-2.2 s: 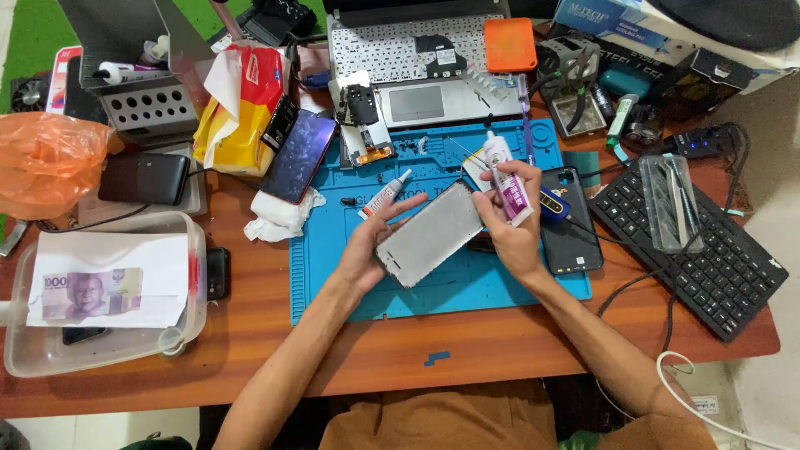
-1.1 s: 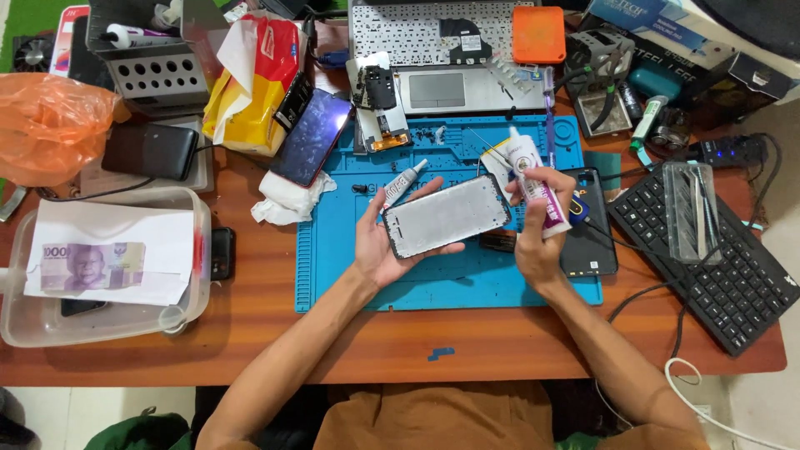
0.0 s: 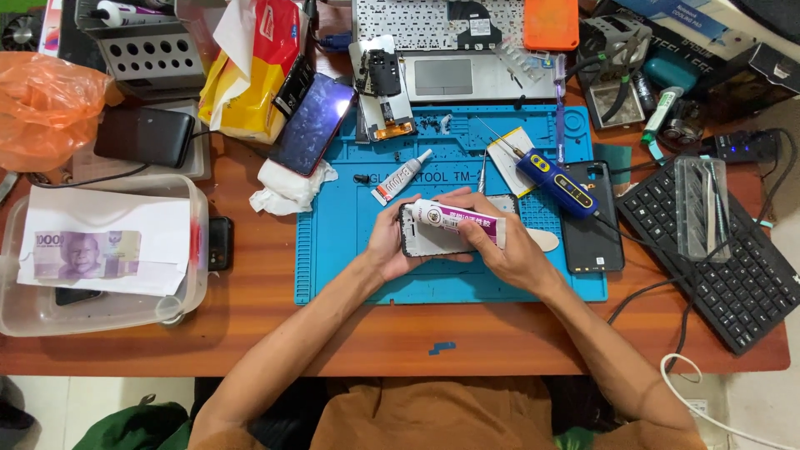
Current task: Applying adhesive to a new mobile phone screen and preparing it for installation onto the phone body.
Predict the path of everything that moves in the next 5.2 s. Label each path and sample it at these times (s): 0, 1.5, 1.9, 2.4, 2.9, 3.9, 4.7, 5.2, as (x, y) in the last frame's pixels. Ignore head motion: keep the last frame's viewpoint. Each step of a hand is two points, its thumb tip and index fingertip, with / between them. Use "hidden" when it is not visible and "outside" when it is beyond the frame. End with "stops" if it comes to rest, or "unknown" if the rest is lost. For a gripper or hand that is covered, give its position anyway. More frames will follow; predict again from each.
right hand: (459, 217)/(438, 194) (449, 219)/(432, 199) (450, 220)/(431, 198) (453, 220)/(435, 200) (453, 220)/(432, 203) stops

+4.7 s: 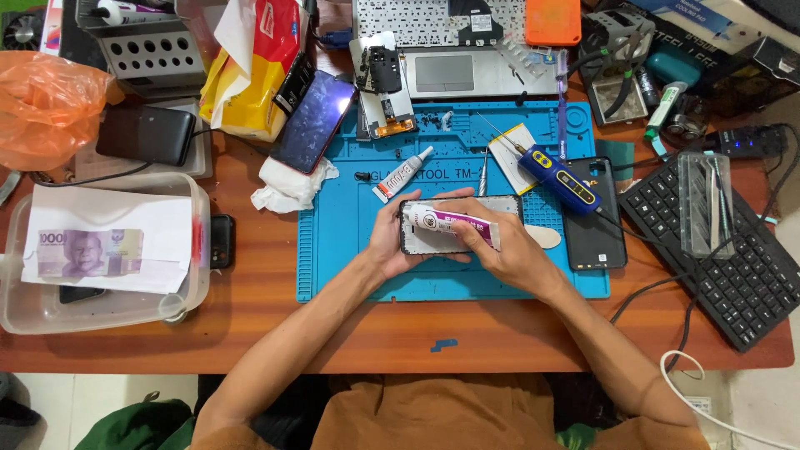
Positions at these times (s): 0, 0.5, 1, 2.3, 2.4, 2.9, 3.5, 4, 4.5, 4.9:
white and purple glue tube: (455, 225) (456, 226) (455, 229) (454, 233) (454, 233) (455, 235) (455, 238) (455, 234) (455, 241) (455, 243)
right hand: (450, 221)/(431, 201) (450, 221)/(429, 202) (453, 223)/(431, 206) (454, 234)/(434, 218) (452, 236)/(432, 220) (454, 237)/(434, 223) (452, 238)/(431, 226) (454, 235)/(434, 220) (453, 240)/(432, 228) (451, 243)/(432, 234)

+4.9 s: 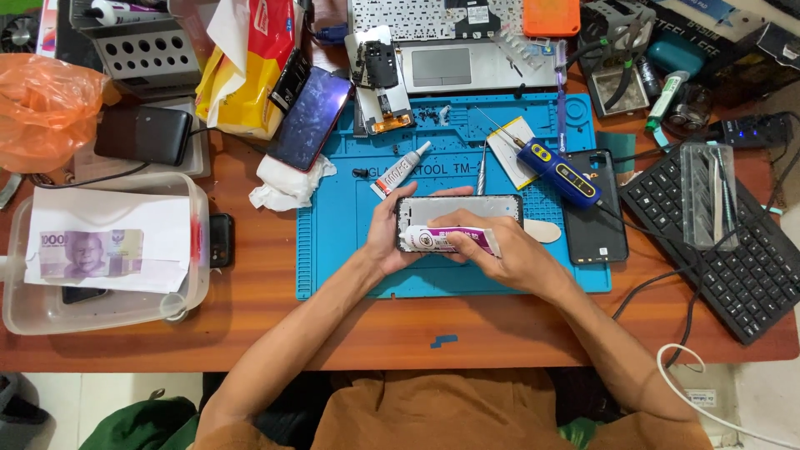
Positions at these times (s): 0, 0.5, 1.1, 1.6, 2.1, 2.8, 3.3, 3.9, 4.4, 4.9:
silver phone screen panel with black rim: (458, 219) (458, 220) (458, 222) (458, 221) (458, 222) (458, 223) (458, 223) (451, 221) (432, 206) (424, 247)
white and purple glue tube: (452, 239) (453, 243) (453, 244) (454, 245) (454, 247) (455, 248) (458, 247) (505, 181) (498, 195) (505, 189)
left hand: (415, 182)/(468, 186) (417, 181)/(467, 184) (416, 183)/(469, 185) (417, 181)/(469, 185) (417, 181)/(472, 186) (417, 180)/(473, 187) (417, 180)/(474, 187) (385, 163)/(460, 184) (353, 160)/(442, 162) (396, 174)/(464, 204)
right hand: (448, 239)/(429, 230) (448, 243)/(431, 234) (448, 243)/(430, 239) (450, 241)/(429, 239) (449, 243)/(430, 241) (452, 242)/(431, 240) (454, 242)/(432, 239) (532, 170)/(490, 161) (523, 185)/(479, 172) (522, 187)/(491, 168)

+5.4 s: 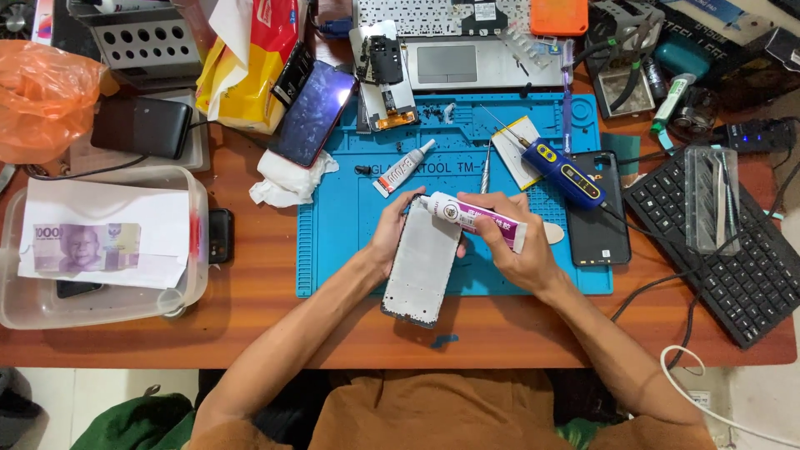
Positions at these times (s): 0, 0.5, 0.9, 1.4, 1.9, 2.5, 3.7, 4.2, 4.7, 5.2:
right hand: (476, 217)/(462, 200) (476, 219)/(463, 201) (474, 218)/(461, 202) (475, 218)/(459, 204) (473, 219)/(457, 205) (474, 217)/(457, 205) (471, 220)/(454, 208) stops

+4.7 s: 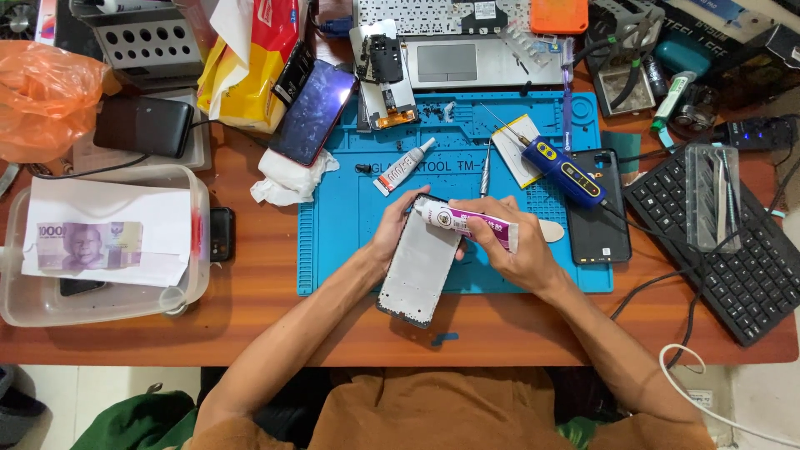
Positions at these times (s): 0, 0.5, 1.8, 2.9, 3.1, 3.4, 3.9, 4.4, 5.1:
white and purple glue tube: (470, 224) (468, 226) (466, 230) (462, 237) (463, 235) (461, 238) (458, 242) (457, 248) (457, 249)
left hand: (435, 186)/(455, 216) (438, 187)/(457, 214) (440, 186)/(463, 215) (420, 194)/(434, 187) stops
right hand: (472, 222)/(452, 209) (467, 223)/(450, 209) (465, 226)/(447, 212) (463, 237)/(444, 222) (464, 236)/(443, 221) (464, 238)/(442, 223) (461, 243)/(439, 227) (459, 248)/(437, 234) (459, 247)/(435, 235)

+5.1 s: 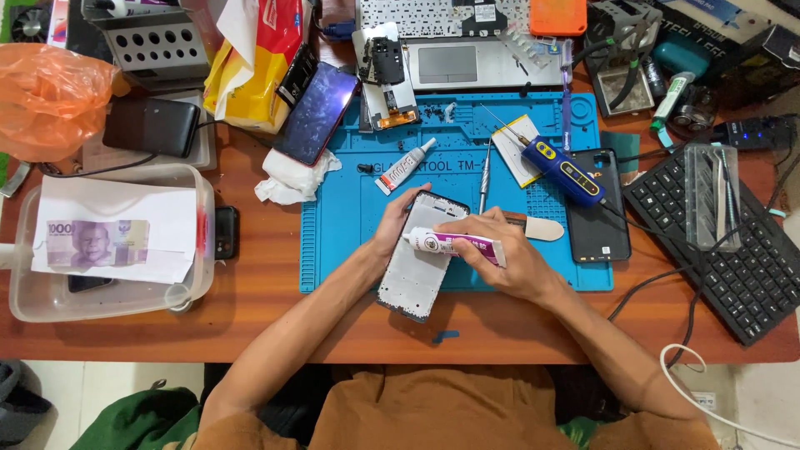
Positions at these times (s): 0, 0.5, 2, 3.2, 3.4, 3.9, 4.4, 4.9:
right hand: (458, 243)/(435, 232) (457, 243)/(435, 231) (451, 250)/(430, 237) (450, 253)/(428, 242) (450, 253)/(428, 241) (446, 259)/(425, 248) (448, 254)/(426, 242) (450, 251)/(428, 239)

